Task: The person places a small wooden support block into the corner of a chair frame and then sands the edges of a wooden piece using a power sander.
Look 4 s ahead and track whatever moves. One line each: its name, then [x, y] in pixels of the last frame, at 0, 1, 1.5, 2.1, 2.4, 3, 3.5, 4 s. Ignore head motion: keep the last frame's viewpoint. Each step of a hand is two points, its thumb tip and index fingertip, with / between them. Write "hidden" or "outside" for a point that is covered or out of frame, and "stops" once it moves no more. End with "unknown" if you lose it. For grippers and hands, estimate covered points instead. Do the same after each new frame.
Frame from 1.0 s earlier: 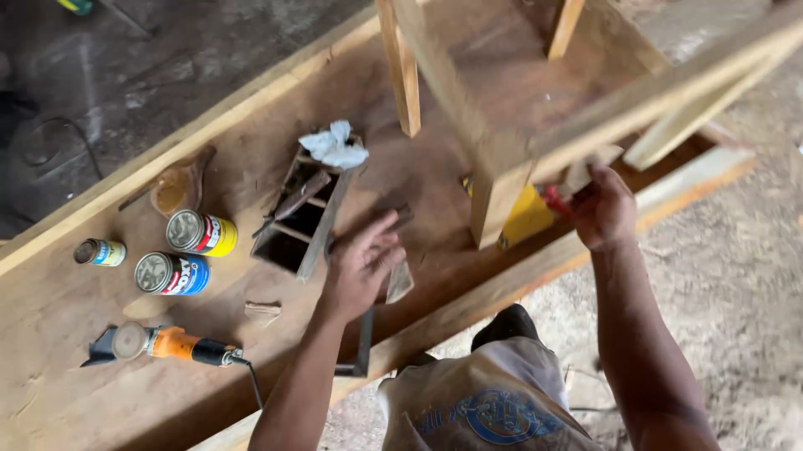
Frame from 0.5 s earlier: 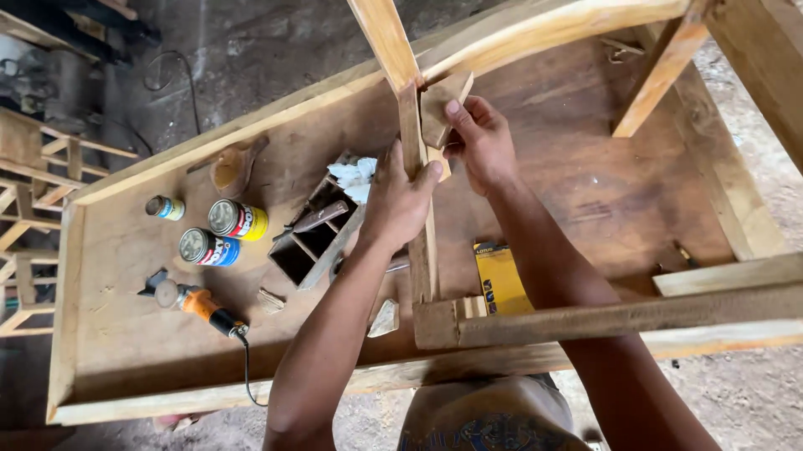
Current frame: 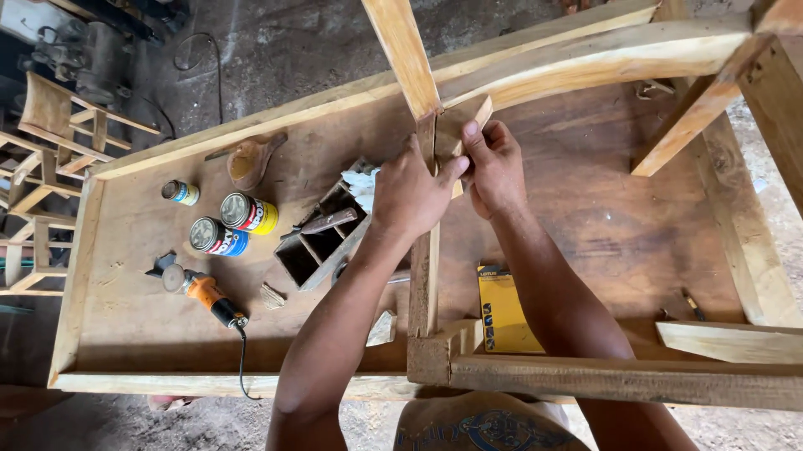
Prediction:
left hand: [466, 161]/[421, 144] [459, 152]/[414, 132] [435, 175]/[413, 130] [458, 159]/[420, 135] [465, 161]/[408, 127] [464, 149]/[422, 160] stops
right hand: [472, 122]/[467, 133] [475, 125]/[465, 123] [490, 132]/[474, 132] [477, 127]/[471, 136] [478, 127]/[472, 136] [477, 125]/[457, 128] [483, 127]/[463, 135] [482, 121]/[458, 131]

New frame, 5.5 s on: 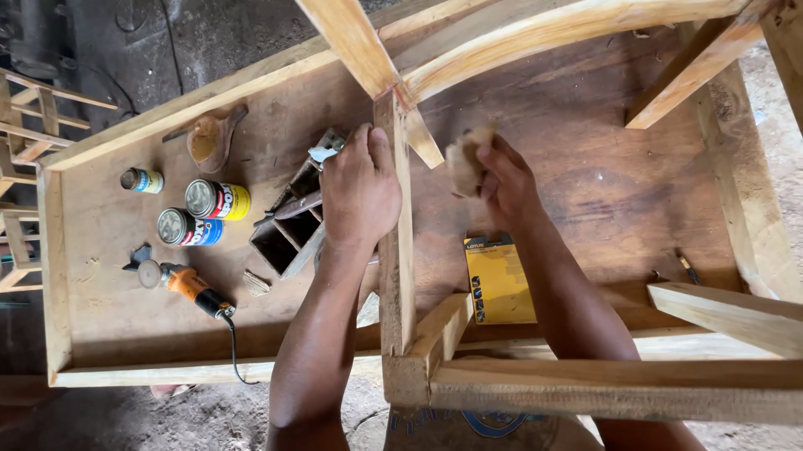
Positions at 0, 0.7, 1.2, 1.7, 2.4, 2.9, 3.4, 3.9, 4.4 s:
small wooden support block: [468, 163] [643, 418] [782, 241] outside hidden hidden outside [764, 378] [793, 358]
wooden chair frame: [590, 194] [590, 194] [590, 194] [588, 155] [553, 194] [640, 186] [778, 173] [667, 206] [658, 241]
left hand: [379, 132]/[382, 145] [355, 245]/[363, 222] outside/[531, 450] [536, 439]/[550, 333] [453, 400]/[477, 332] unknown
right hand: [485, 150]/[469, 133] [668, 419]/[659, 404] outside outside unknown

